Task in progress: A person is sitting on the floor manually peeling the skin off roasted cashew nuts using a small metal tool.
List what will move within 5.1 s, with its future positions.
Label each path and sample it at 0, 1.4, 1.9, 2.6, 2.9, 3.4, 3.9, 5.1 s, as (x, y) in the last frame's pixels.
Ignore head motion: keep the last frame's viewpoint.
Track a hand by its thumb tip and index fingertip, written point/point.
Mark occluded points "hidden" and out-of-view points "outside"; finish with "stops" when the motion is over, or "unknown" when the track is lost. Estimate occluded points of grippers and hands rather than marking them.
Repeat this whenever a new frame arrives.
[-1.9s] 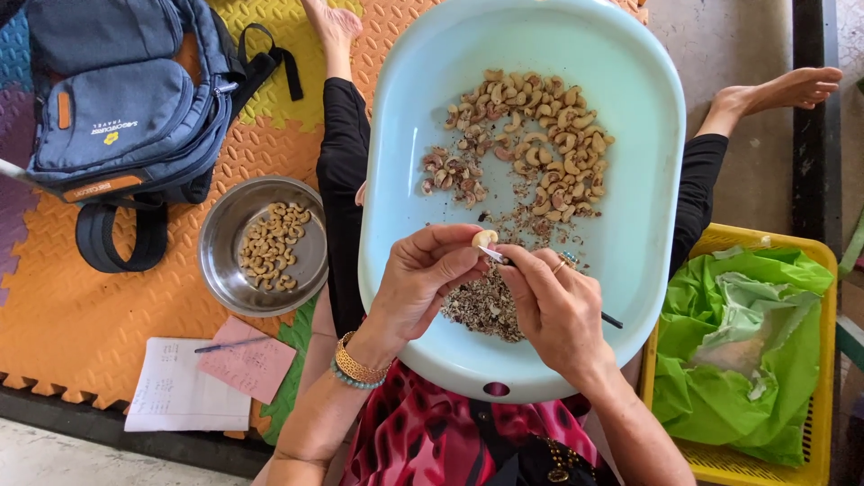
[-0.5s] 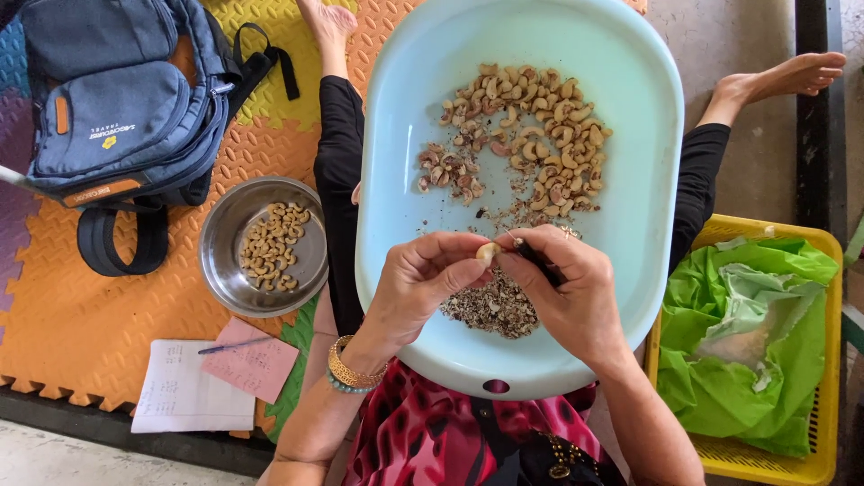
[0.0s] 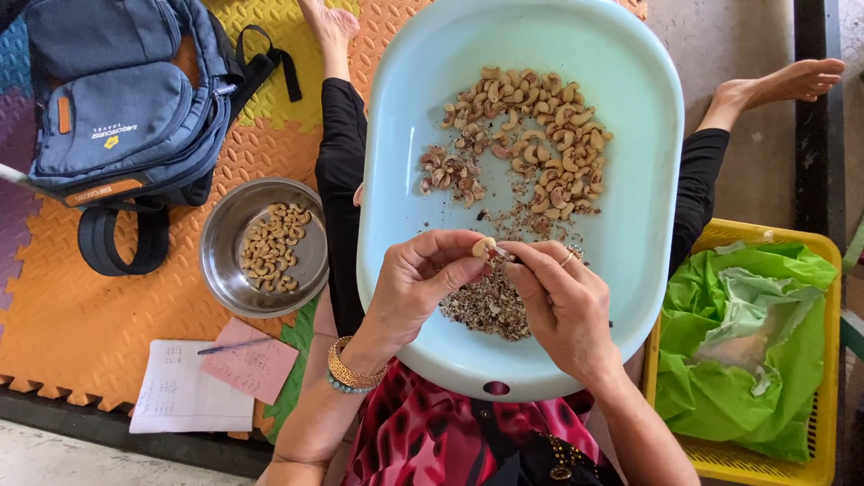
left hand: (477, 264)/(479, 239) (472, 254)/(473, 239) (470, 258)/(472, 243) (468, 252)/(473, 236) (457, 248)/(473, 235) (462, 255)/(472, 240) (466, 260)/(471, 241) (471, 261)/(469, 238)

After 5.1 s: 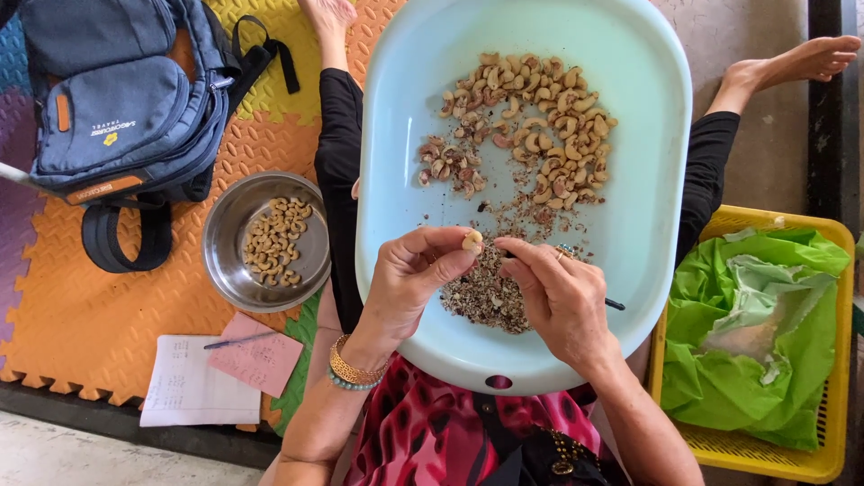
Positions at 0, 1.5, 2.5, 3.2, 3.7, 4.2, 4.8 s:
pale cashew nut: (473, 240) (472, 239) (470, 240) (473, 238) (477, 238) (475, 238) (482, 261)
right hand: (515, 256)/(498, 244) (509, 255)/(497, 241) (506, 258)/(494, 243) (513, 254)/(500, 237) (507, 253)/(493, 241) (511, 252)/(492, 244) (497, 254)/(493, 245)

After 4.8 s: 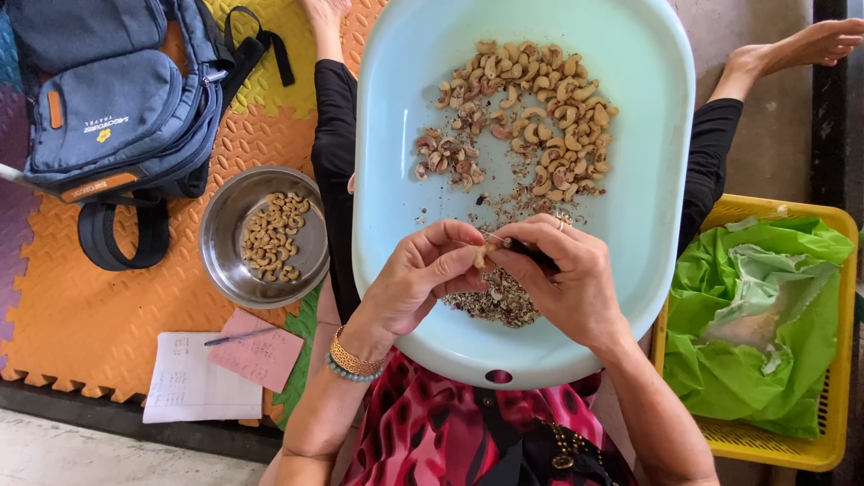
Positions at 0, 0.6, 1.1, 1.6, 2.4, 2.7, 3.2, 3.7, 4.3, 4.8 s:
pale cashew nut: (482, 255) (483, 246) (482, 244) (479, 240) (477, 237) (478, 235) (478, 232) (476, 232) stops
small black-handled peeling knife: (524, 248) (507, 258) (505, 262) (502, 258) (515, 250) (511, 248) (512, 246) (502, 246) stops
right hand: (497, 247)/(493, 238) (517, 263)/(501, 251) (513, 265)/(497, 252) (509, 260)/(499, 244) (522, 254)/(507, 242) (518, 251)/(504, 238) (519, 249)/(507, 236) (510, 248)/(493, 239) stops

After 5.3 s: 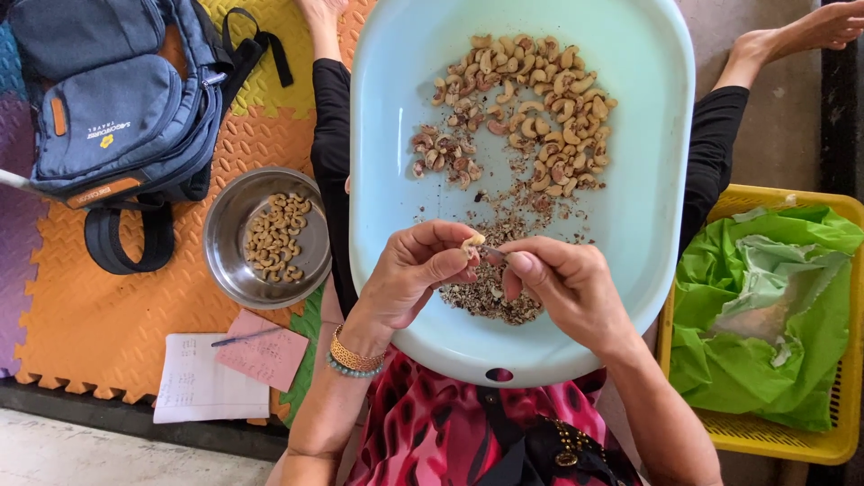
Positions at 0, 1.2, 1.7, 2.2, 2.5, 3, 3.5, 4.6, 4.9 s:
pale cashew nut: (473, 243) (489, 237) (478, 242) (485, 255) (476, 253) stops
small black-handled peeling knife: (504, 258) (503, 265) (518, 255) (522, 247) (531, 251) (503, 262) (500, 258) stops
right hand: (517, 257)/(494, 259) (500, 258)/(491, 245) (514, 258)/(503, 241) (502, 248)/(495, 242) (515, 253)/(504, 242) (509, 264)/(494, 250) (506, 261)/(495, 245) (505, 257)/(497, 241) (516, 251)/(501, 235)

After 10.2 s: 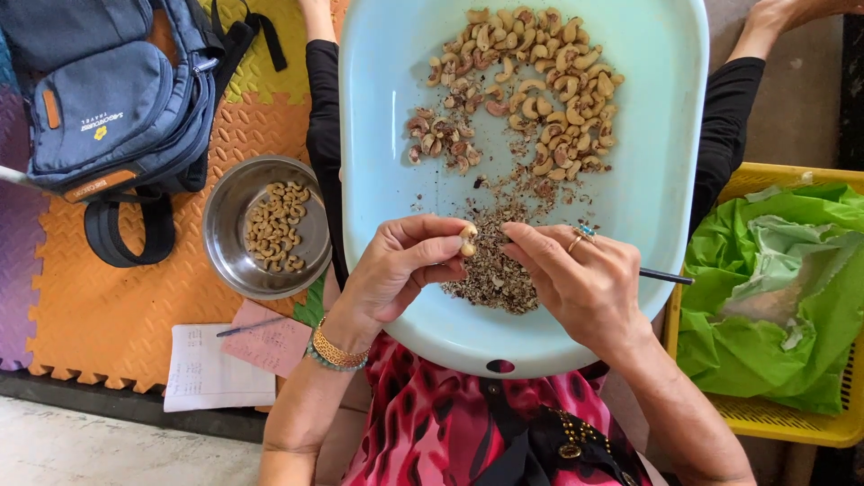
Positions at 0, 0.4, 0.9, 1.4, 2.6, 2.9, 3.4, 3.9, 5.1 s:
left hand: (451, 243)/(461, 228) (453, 243)/(462, 224) (452, 238)/(462, 220) stops
right hand: (526, 239)/(510, 225) (520, 236)/(509, 228) (516, 235)/(504, 228) (517, 235)/(505, 228) (513, 230)/(497, 219) (511, 230)/(497, 220) (515, 230)/(502, 218) (507, 228)/(495, 222) (514, 239)/(500, 227)

